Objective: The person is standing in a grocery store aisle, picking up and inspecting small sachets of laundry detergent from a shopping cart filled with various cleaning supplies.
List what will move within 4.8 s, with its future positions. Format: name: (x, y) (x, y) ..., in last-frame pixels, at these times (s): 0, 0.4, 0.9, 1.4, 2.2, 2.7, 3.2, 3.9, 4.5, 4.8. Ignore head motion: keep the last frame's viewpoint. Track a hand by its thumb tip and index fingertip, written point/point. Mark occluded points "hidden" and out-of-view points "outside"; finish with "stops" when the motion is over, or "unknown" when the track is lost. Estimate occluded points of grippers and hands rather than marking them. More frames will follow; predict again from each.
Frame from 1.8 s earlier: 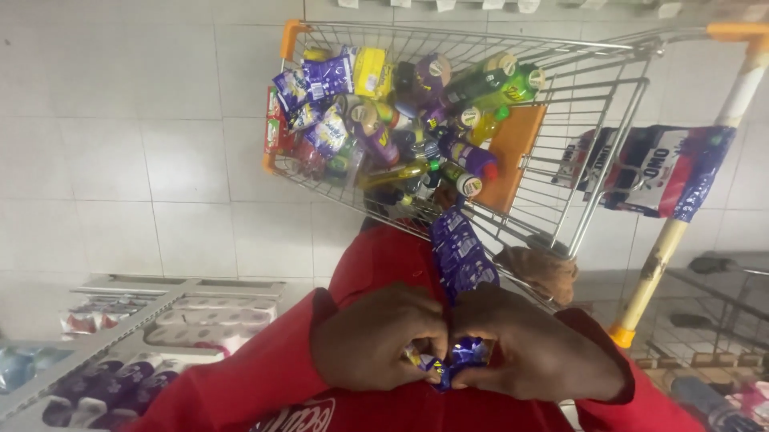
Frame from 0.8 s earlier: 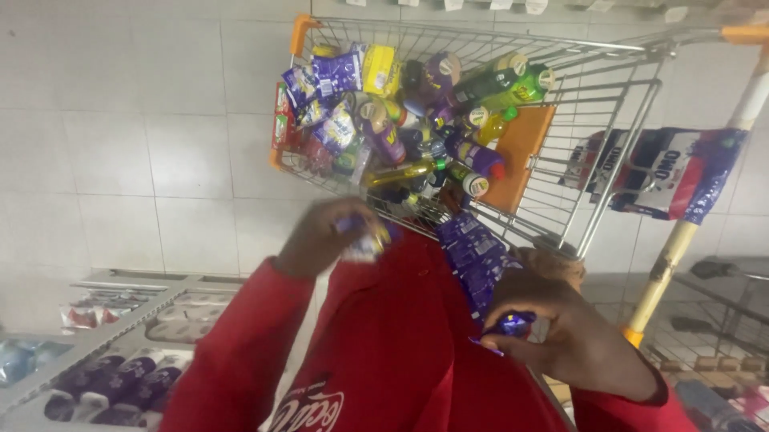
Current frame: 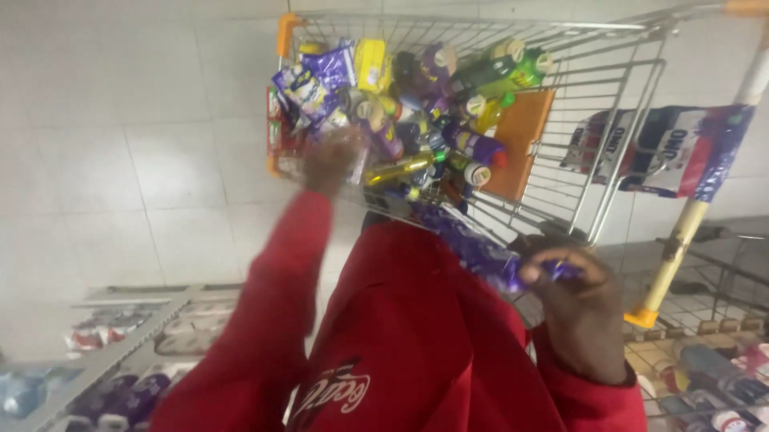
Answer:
strip of purple Sunlight detergent sachets: (483, 252) (524, 243) (489, 300) (474, 360) (519, 425) (506, 362) (513, 401) (473, 363) (446, 309) (440, 300)
purple Sunlight detergent sachet: hidden hidden hidden hidden hidden hidden (561, 389) (538, 371) (524, 368) (519, 355)
left hand: (351, 143)/(359, 137) (473, 254)/(459, 249) (494, 277)/(494, 287) (509, 335)/(499, 336) (545, 395)/(539, 394) (565, 404)/(549, 412) (559, 382)/(539, 378) (495, 354)/(490, 353) (473, 403)/(481, 362) (466, 379)/(469, 355)
right hand: (523, 277)/(526, 276) (592, 225)/(594, 223) (592, 273)/(587, 244) (528, 351)/(515, 325) (566, 403)/(543, 406) (590, 407)/(559, 415) (536, 415)/(540, 387) (517, 371)/(536, 368) (508, 391)/(496, 373) (505, 374)/(495, 365)

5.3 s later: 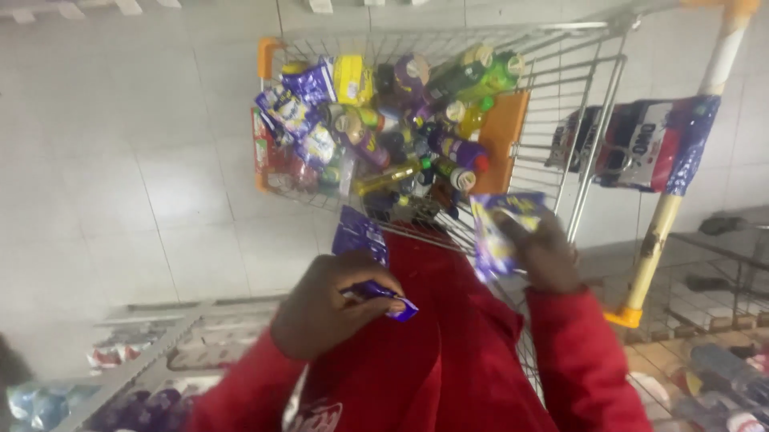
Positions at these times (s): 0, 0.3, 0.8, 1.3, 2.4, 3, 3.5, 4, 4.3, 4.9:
strip of purple Sunlight detergent sachets: (367, 258) (354, 250) (320, 268) (313, 259) (450, 380) (435, 376) (433, 383) (437, 343) (439, 337) (457, 301)
purple Sunlight detergent sachet: (505, 233) (385, 182) (286, 116) stops
purple Sunlight detergent sachet: hidden hidden hidden hidden hidden outside outside (342, 412) (369, 399) (369, 365)
left hand: (404, 305)/(402, 302) (393, 300)/(401, 302) (354, 291)/(367, 292) (258, 217)/(271, 223) (439, 364)/(442, 369) (424, 392)/(421, 372) (422, 406)/(424, 381) (410, 407)/(407, 378) (414, 418)/(417, 387) (402, 380)/(398, 365)
right hand: (491, 219)/(492, 230) (386, 177)/(392, 158) (318, 189)/(313, 190) (372, 276)/(370, 282) (445, 374)/(441, 372) (428, 403)/(427, 384) (422, 411)/(431, 396) (429, 418)/(421, 400) (420, 415)/(415, 404) (442, 396)/(443, 392)

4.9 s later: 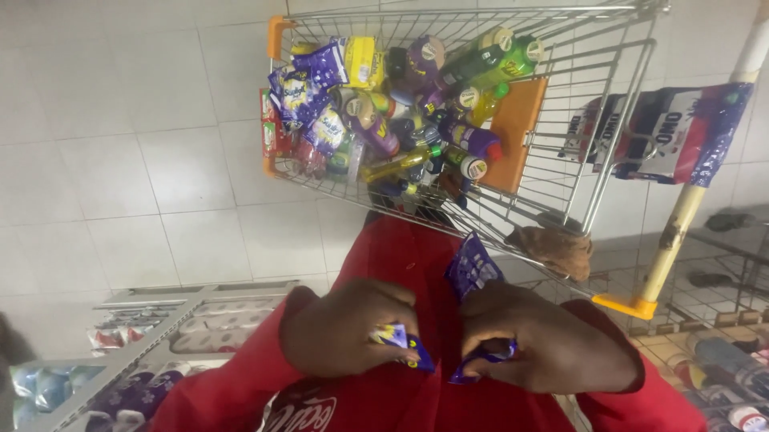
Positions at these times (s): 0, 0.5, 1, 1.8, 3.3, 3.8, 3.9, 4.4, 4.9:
strip of purple Sunlight detergent sachets: (476, 282) (482, 276) (463, 252) (451, 308) (466, 375) (448, 377) (437, 367) (424, 364) (417, 352)
purple Sunlight detergent sachet: (402, 343) (316, 150) (315, 75) stops
left hand: (418, 361)/(413, 346) (307, 147)/(300, 122) (401, 176)/(418, 164) (450, 298)/(443, 305) (462, 362)/(464, 355) (447, 381)/(455, 362) (445, 388)/(451, 361) (444, 380)/(445, 374) (434, 361)/(436, 354)
right hand: (460, 377)/(461, 373) (470, 314)/(465, 305) (510, 247)/(508, 254) (511, 272)/(503, 215) (461, 370)/(483, 369) (449, 384)/(452, 372) (453, 392)/(461, 373) (458, 382)/(461, 377) (476, 380)/(467, 373)

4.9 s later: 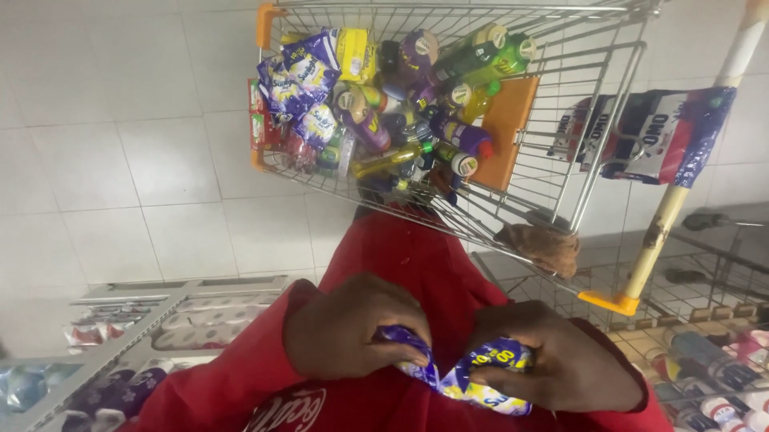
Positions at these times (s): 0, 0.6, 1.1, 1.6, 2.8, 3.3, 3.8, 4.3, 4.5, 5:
strip of purple Sunlight detergent sachets: (411, 353) (395, 238) (376, 217) (385, 181) (437, 221) (408, 219) (402, 234) (395, 223) (358, 232) (317, 154)
purple Sunlight detergent sachet: (490, 376) (435, 252) (430, 243) (465, 228) (444, 223) (416, 221) (408, 235) (396, 224) (359, 233) (319, 155)
left hand: (428, 362)/(430, 354) (411, 195)/(426, 212) (373, 180)/(402, 168) (373, 179)/(389, 150) (428, 229)/(447, 192) (419, 228)/(433, 191) (411, 242)/(426, 205) (391, 239)/(390, 186) (375, 272)/(383, 197) (344, 170)/(307, 137)
right hand: (471, 382)/(461, 374) (454, 247)/(459, 218) (449, 246)/(455, 223) (484, 228)/(512, 187) (479, 237)/(491, 234) (451, 241)/(473, 249) (448, 267)/(457, 259) (430, 239)/(436, 237) (397, 258)/(399, 255) (457, 195)/(462, 181)

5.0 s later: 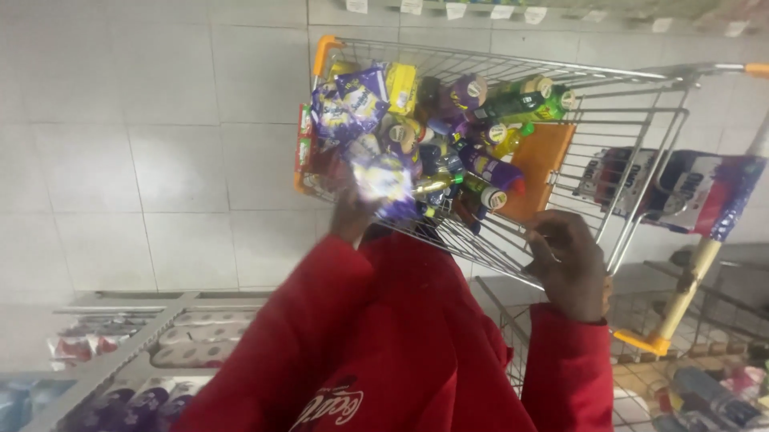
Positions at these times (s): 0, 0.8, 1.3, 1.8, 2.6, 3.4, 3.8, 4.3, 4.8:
strip of purple Sunlight detergent sachets: (384, 184) (361, 110) (361, 110) hidden hidden hidden hidden hidden hidden
purple Sunlight detergent sachet: (386, 185) (361, 110) (361, 110) hidden hidden hidden hidden hidden hidden
strip of OMO detergent sachets: (685, 190) (685, 190) (685, 190) (685, 190) (727, 211) outside outside (633, 330) (653, 377)
left hand: (397, 198)/(360, 163) (361, 184)/(352, 151) (349, 215)/(357, 217) (439, 240)/(436, 246) (517, 266)/(512, 263) outside outside (543, 271)/(538, 256) (617, 325)/(615, 322)
right hand: (528, 235)/(535, 222) (502, 283)/(510, 266) (638, 284)/(635, 280) (733, 233)/(717, 228) (723, 183)/(732, 181) outside outside/(766, 367) (703, 354)/(685, 351) (645, 340)/(631, 349)

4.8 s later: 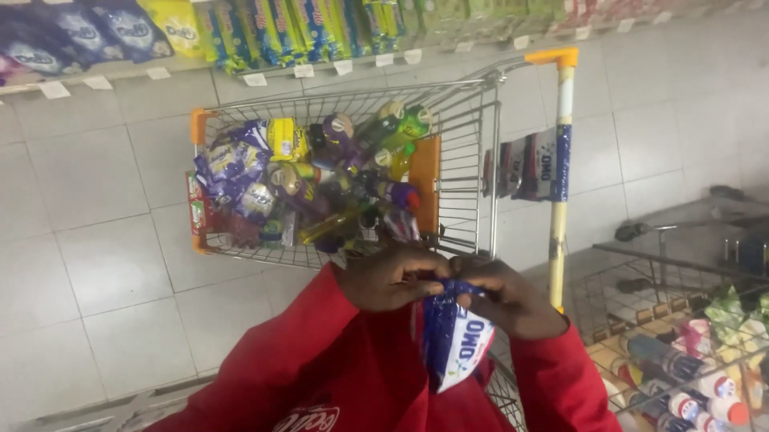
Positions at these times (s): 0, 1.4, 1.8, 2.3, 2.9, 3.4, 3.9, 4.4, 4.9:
strip of OMO detergent sachets: (451, 324) (439, 334) (437, 328) (433, 337) (412, 343) (399, 343) (399, 345) stops
left hand: (440, 287)/(445, 287) (466, 322)/(464, 352) (464, 324)/(465, 352) (456, 319)/(454, 349) (422, 389)/(423, 350) (412, 373)/(412, 367) (415, 364)/(402, 365) (415, 366)/(404, 373) (418, 365)/(403, 375)
right hand: (453, 292)/(451, 306) (479, 336)/(485, 361) (481, 337)/(490, 362) (473, 343)/(471, 361) (433, 375)/(430, 369) (416, 371)/(415, 365) (418, 367)/(417, 358) (416, 373)/(417, 364) (416, 371)/(421, 364)

